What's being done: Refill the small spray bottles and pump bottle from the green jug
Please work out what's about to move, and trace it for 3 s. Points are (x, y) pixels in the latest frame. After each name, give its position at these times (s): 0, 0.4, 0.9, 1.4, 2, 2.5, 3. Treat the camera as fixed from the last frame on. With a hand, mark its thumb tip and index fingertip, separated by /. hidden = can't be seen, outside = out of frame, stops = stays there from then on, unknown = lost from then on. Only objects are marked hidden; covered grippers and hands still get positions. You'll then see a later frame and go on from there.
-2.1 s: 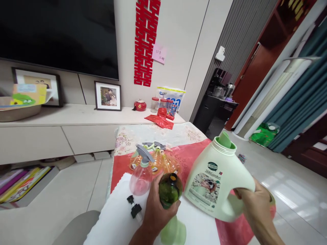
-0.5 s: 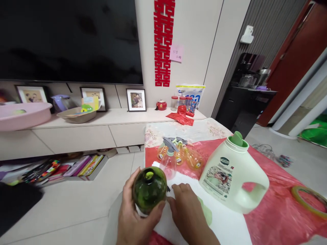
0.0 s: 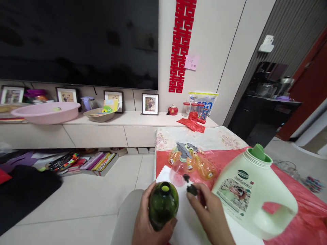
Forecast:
dark green round bottle: (163, 204) (189, 221) (197, 225) (203, 227) (206, 230) (210, 231) (212, 232)
black pump head with tube: (192, 189) (254, 195) (213, 208) (215, 211) (219, 212) (221, 213) (223, 213)
left hand: (169, 212)/(155, 184) (190, 237)/(180, 196) outside/(189, 199) outside/(193, 201) outside/(195, 202) outside/(198, 203) outside/(201, 204)
right hand: (189, 192)/(189, 192) (248, 204)/(246, 187) (212, 215)/(209, 202) (220, 220)/(213, 189) (224, 219)/(223, 182) (228, 219)/(231, 183) (229, 221)/(232, 184)

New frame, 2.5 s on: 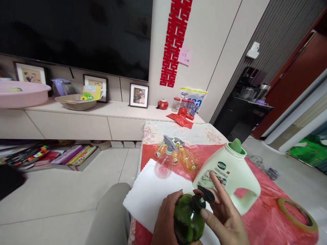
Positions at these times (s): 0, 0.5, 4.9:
dark green round bottle: (189, 218) (189, 218) (226, 145)

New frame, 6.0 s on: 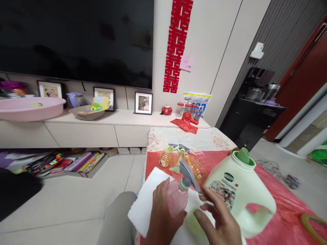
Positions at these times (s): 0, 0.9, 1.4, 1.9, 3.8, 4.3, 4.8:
clear pink spray bottle: (176, 199) (182, 216) (182, 218) (180, 226) (151, 230) (171, 207) (185, 194)
grey and green trigger spray head: (188, 177) (188, 184) (187, 182) (187, 176) (172, 178) stops
left hand: (176, 209)/(167, 181) outside/(174, 195) outside/(172, 203) (170, 229)/(174, 200) (153, 242)/(154, 204) (173, 220)/(164, 187) (187, 203)/(176, 179)

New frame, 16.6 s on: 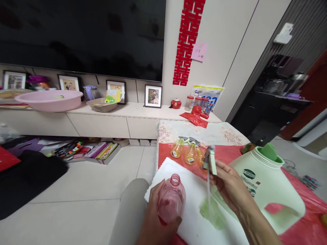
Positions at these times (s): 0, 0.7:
grey and green trigger spray head: (210, 161) (215, 180)
right hand: (207, 164)/(202, 166) (209, 187)/(204, 173)

